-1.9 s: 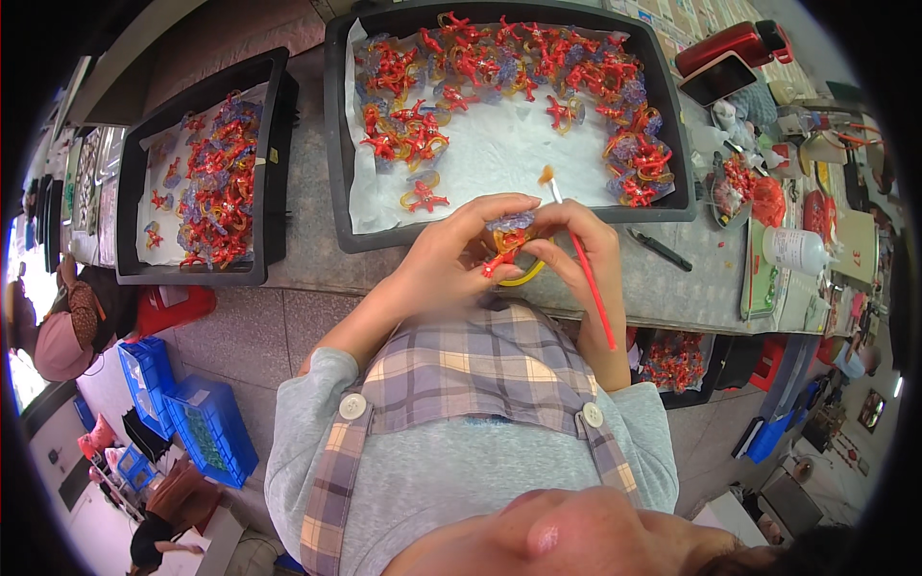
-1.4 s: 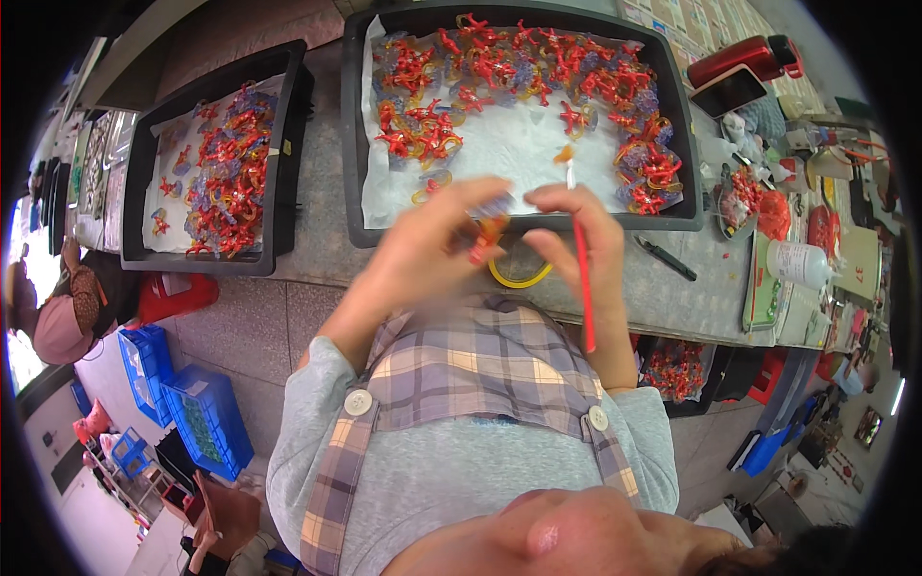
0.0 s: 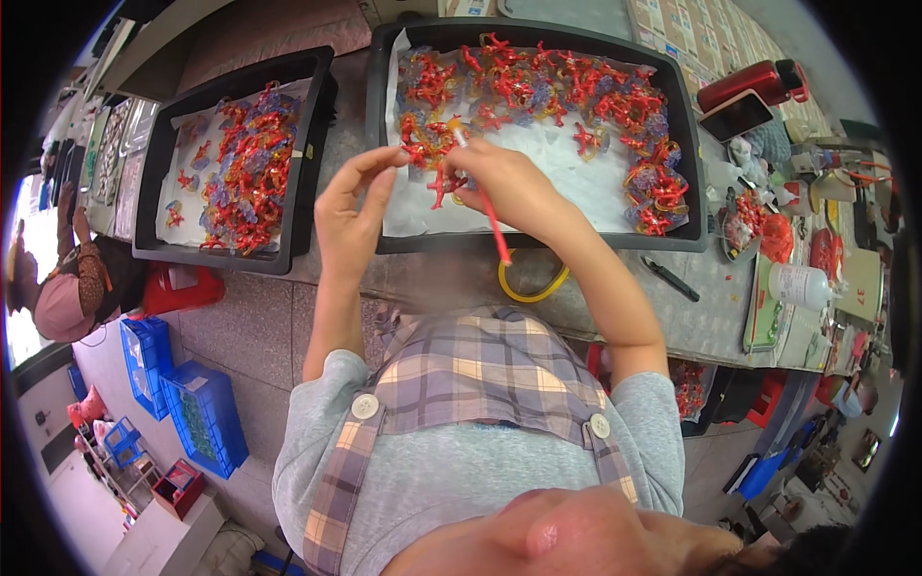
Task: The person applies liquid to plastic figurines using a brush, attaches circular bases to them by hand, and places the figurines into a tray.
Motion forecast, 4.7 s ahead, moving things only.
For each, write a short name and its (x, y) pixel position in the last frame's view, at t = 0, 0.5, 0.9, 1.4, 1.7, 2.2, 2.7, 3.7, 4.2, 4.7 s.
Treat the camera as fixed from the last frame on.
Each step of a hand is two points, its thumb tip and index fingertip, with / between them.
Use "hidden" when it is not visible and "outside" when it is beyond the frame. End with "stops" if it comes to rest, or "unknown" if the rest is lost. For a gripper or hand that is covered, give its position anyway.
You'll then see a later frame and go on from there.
red-handled paintbrush: (486, 202) (599, 262) (600, 268) (578, 282) (618, 298) (598, 274) (615, 298) (581, 260) (567, 179) (518, 181)
red figurine with translucent base: (447, 183) (514, 223) (525, 230) (514, 230) (515, 236) (516, 244) (514, 242) (514, 246) (391, 201) (440, 212)
left hand: (398, 175)/(396, 146) (507, 207)/(528, 194) (528, 261)/(529, 185) (528, 265)/(519, 176) (528, 269)/(515, 176) (531, 281)/(505, 171) (527, 275)/(513, 175) (520, 270)/(509, 173) (410, 200)/(386, 131) (466, 229)/(419, 143)
right hand: (469, 195)/(460, 179) (546, 230)/(557, 211) (553, 231)/(558, 219) (541, 251)/(544, 240) (607, 277)/(561, 258) (557, 235)/(550, 230) (563, 276)/(549, 263) (530, 231)/(543, 200) (524, 136)/(513, 135) (504, 156)/(502, 150)

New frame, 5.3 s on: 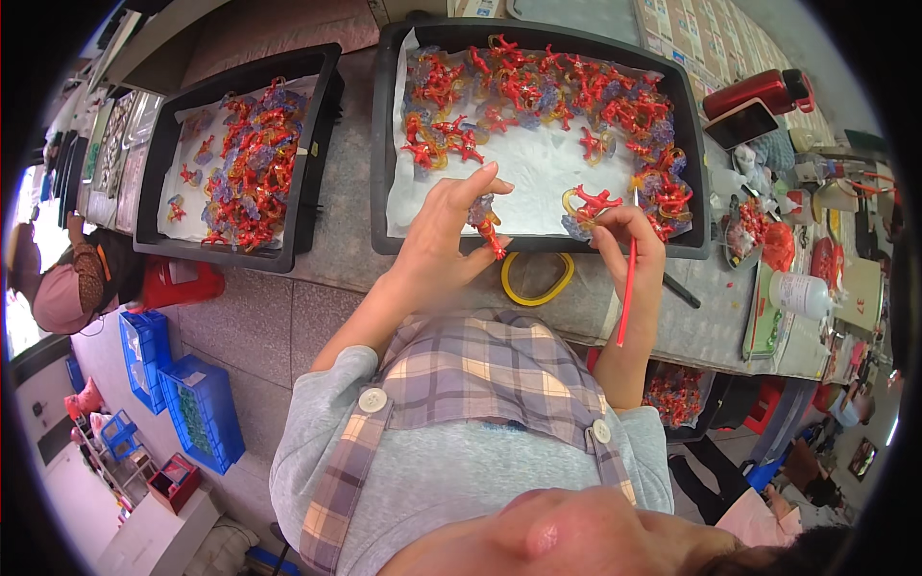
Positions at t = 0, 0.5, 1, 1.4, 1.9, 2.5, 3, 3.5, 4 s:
red-handled paintbrush: (631, 262) (586, 236) (616, 274) (601, 224) (600, 226) (617, 198) (559, 201) (598, 282) (607, 298)
red figurine with translucent base: (487, 226) (493, 236) (499, 244) (501, 247) (500, 231) (442, 207) (445, 225) (518, 251) hidden
red figurine with translucent base: (588, 210) (552, 204) (552, 204) (552, 204) (552, 204) (552, 204) (552, 196) (550, 241) (546, 246)
left hand: (497, 238)/(496, 161) (501, 259)/(518, 187) (504, 260)/(535, 193) (501, 266)/(524, 188) (495, 247)/(508, 161) (455, 208)/(452, 132) (453, 189)/(466, 185) (540, 270)/(547, 212) (533, 281)/(532, 193)
right hand: (594, 226)/(601, 222) (566, 202)/(569, 199) (537, 239)/(543, 250) (513, 189)/(536, 212) (511, 199)/(540, 223) (600, 143)/(590, 135) (545, 202)/(556, 182) (552, 260)/(563, 228) (565, 257)/(567, 241)

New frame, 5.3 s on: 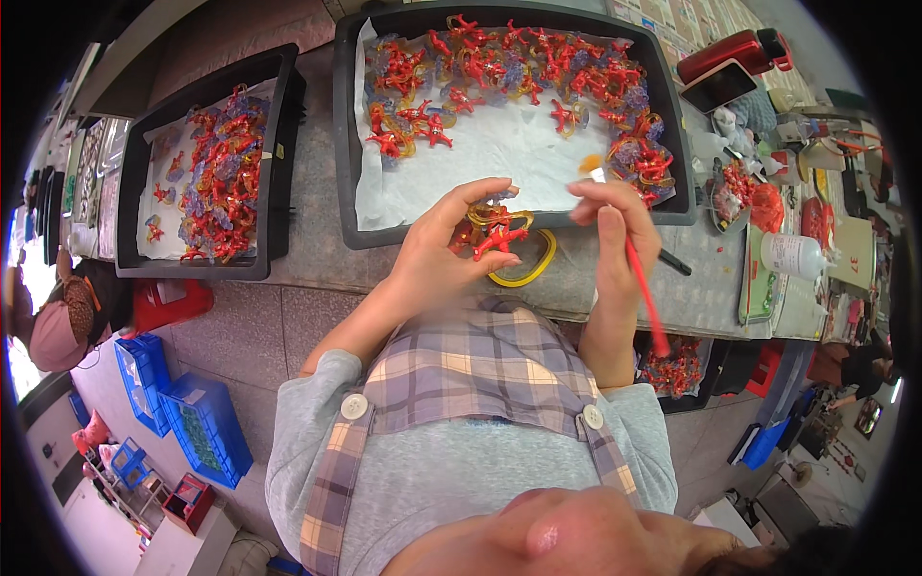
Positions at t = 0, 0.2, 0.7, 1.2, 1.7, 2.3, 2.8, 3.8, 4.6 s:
red-handled paintbrush: (632, 256) (585, 255) (622, 265) (625, 266) (578, 263) (638, 221) (578, 268) (587, 239) (588, 244)
red figurine with translucent base: (465, 238) (468, 241) (469, 236) (472, 238) (475, 243) (481, 264) (486, 281) (484, 321) (486, 318)
red figurine with translucent base: (498, 229) (499, 230) (496, 229) (497, 230) (501, 233) (501, 230) (510, 240) (521, 250) (530, 258)
left hand: (514, 260)/(504, 181) (516, 260)/(504, 181) (513, 254)/(504, 183) (512, 256)/(509, 188) (514, 266)/(512, 186) (510, 268)/(513, 185) (481, 196)/(535, 244) (493, 205)/(558, 280) (507, 217)/(553, 266)
right hand: (602, 204)/(586, 198) (531, 218)/(531, 208) (558, 239)/(546, 235) (533, 249)/(535, 241) (530, 231)/(535, 218) (549, 213)/(547, 215) (527, 237)/(533, 219) (543, 221)/(530, 216) (546, 226)/(532, 222)

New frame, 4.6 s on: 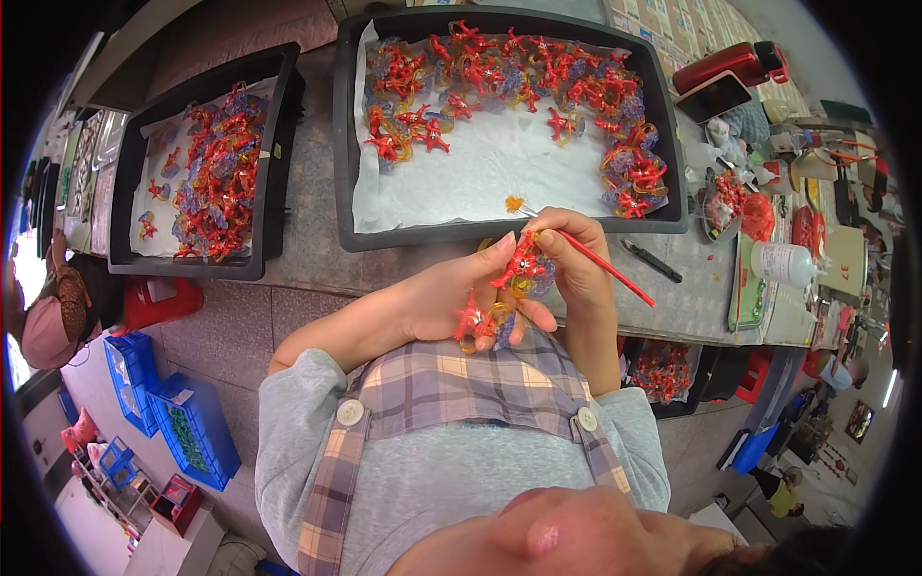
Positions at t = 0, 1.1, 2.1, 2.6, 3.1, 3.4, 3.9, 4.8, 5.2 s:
red-handled paintbrush: (583, 251) (586, 269) (579, 272) (585, 283) (581, 285) (580, 288) (586, 282) (578, 282) (577, 285)
red figurine with translucent base: (526, 264) (508, 241) (506, 250) (508, 247) (509, 247) (507, 245) (508, 246) (499, 244) (501, 252)
left hand: (504, 223)/(548, 272) (503, 248)/(521, 225) (497, 289)/(514, 214) (484, 272)/(506, 212) (482, 267)/(511, 206) (485, 268)/(511, 200) (482, 279)/(508, 214) (495, 287)/(507, 218) (505, 295)/(508, 233)
right hand: (542, 233)/(528, 229) (537, 230)/(531, 224) (534, 250)/(527, 229) (530, 262)/(535, 243) (528, 262)/(534, 239) (527, 263)/(532, 243) (531, 257)/(540, 239) (532, 244)/(535, 236) (533, 250)/(533, 239)

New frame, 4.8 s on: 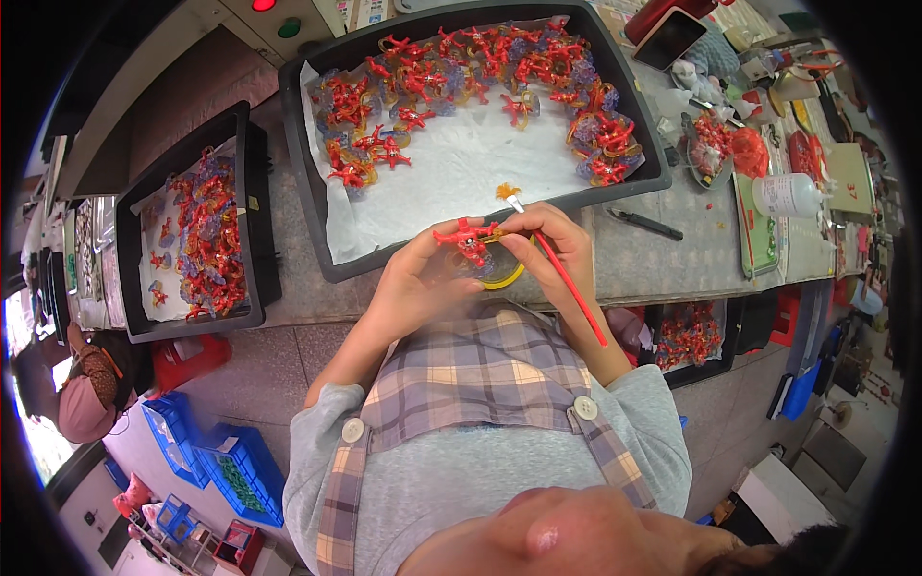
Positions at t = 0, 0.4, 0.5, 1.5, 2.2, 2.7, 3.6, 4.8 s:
red-handled paintbrush: (559, 265) (560, 268) (557, 267) (596, 261) (531, 256) (558, 254) (578, 241) (590, 269)
red figurine with translucent base: (471, 245) (476, 252) (476, 254) (224, 221) (514, 272) (518, 264) (518, 271) (519, 244)
left hand: (478, 288)/(474, 217) (490, 293)/(479, 232) (490, 293)/(478, 232) (214, 242)/(213, 211) (511, 289)/(514, 261) (520, 281)/(526, 247) (520, 280)/(524, 257) (528, 246)/(548, 250)
right hand: (504, 237)/(504, 229) (507, 243)/(504, 231) (505, 242)/(502, 231) (570, 237)/(546, 227) (545, 258)/(545, 248) (552, 254)/(555, 245) (574, 243)/(581, 241) (555, 243)/(552, 229)

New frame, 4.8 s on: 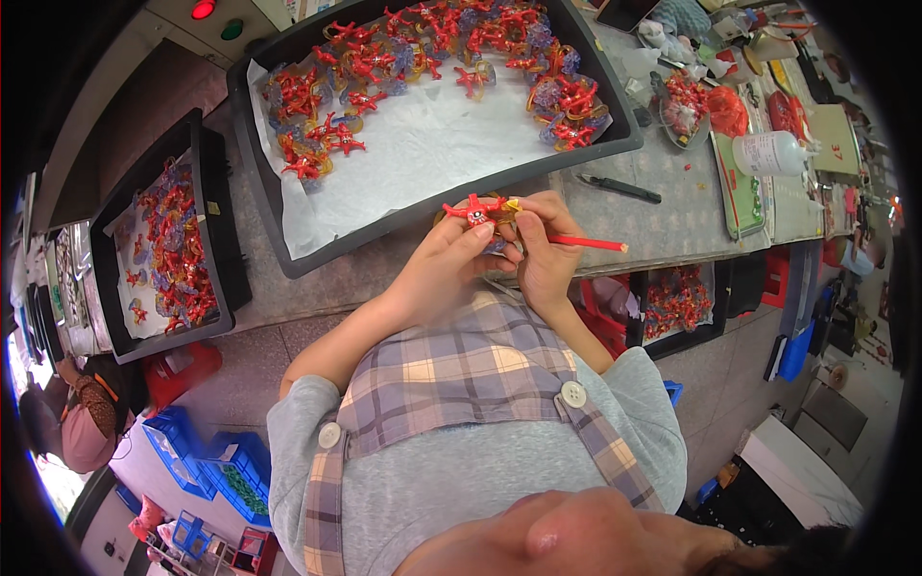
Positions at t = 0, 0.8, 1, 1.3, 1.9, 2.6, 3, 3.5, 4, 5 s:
red-handled paintbrush: (559, 239) (539, 238) (499, 263) (523, 229) (754, 296) (570, 71) (521, 265) (534, 232) stops
red figurine with translucent base: (480, 219) (469, 209) (463, 206) (500, 208) hidden hidden hidden hidden hidden hidden
left hand: (488, 220)/(512, 223) (480, 229)/(492, 205) (472, 220)/(476, 183) (500, 221)/(493, 176) (416, 207)/(427, 167) (425, 251)/(439, 203) (459, 215)/(458, 166) (450, 224)/(451, 182) (449, 226)/(450, 186) (445, 224)/(457, 188)
right hand: (519, 215)/(515, 200) (496, 204)/(531, 178) (493, 207)/(509, 195) (531, 208)/(543, 202) (766, 272)/(767, 257) (525, 57)/(529, 54) (478, 243)/(469, 236) (473, 224)/(470, 196) (471, 218)/(470, 197) (475, 226)/(470, 207)

